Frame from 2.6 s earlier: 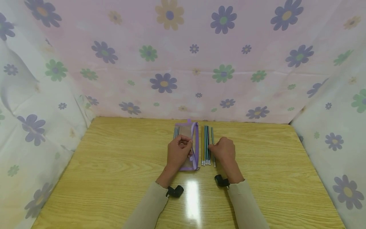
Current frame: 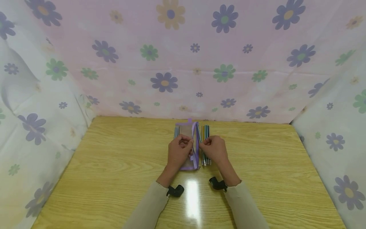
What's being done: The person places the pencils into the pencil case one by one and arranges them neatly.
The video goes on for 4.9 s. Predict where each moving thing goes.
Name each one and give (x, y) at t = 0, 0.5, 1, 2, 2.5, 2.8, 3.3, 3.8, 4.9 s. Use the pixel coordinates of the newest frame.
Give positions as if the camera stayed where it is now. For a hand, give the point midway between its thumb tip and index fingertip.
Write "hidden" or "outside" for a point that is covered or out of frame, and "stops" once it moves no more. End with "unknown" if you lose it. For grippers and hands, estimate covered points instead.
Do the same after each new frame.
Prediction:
right hand: (198, 146) (195, 145) (194, 145) (204, 143) (207, 144) (206, 146) (207, 149) (208, 150) (209, 150)

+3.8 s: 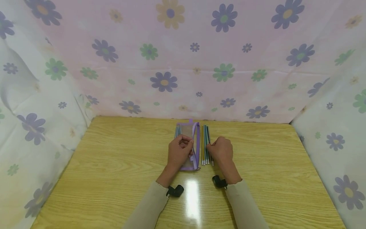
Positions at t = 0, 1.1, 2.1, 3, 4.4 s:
dark blue pencil: (210, 145) (212, 146) (204, 144) (198, 144) hidden
right hand: (208, 150) (209, 150) (201, 149) (195, 145) (198, 144)

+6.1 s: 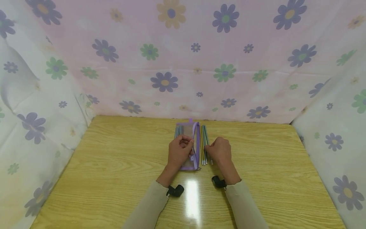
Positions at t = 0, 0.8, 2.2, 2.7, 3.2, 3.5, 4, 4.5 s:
teal striped pencil: (209, 144) (209, 144) (203, 145) (201, 144) (198, 144) (197, 145) (196, 145) hidden
right hand: (206, 151) (206, 150) (200, 150) (198, 149) (195, 147) (194, 147) (194, 147) (197, 145)

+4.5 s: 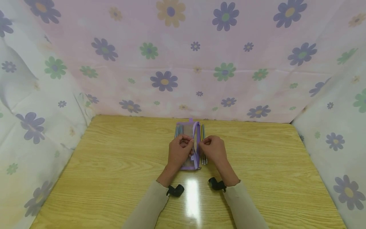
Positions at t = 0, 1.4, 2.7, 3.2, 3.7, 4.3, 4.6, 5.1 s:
light green striped pencil: (205, 144) (207, 145) (205, 144) (202, 144) (199, 145) (198, 145) stops
right hand: (197, 144) (205, 151) (201, 150) (200, 151) (197, 150) (196, 148) (195, 148) (194, 147)

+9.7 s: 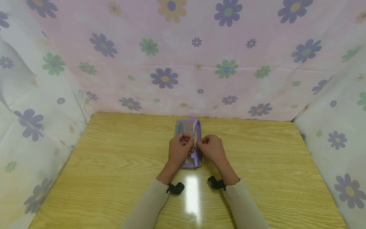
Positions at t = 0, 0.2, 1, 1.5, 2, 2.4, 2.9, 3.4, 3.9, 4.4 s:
right hand: (195, 144) (198, 143) (201, 149) (204, 150) (203, 150) (201, 149) (197, 148) (196, 146) stops

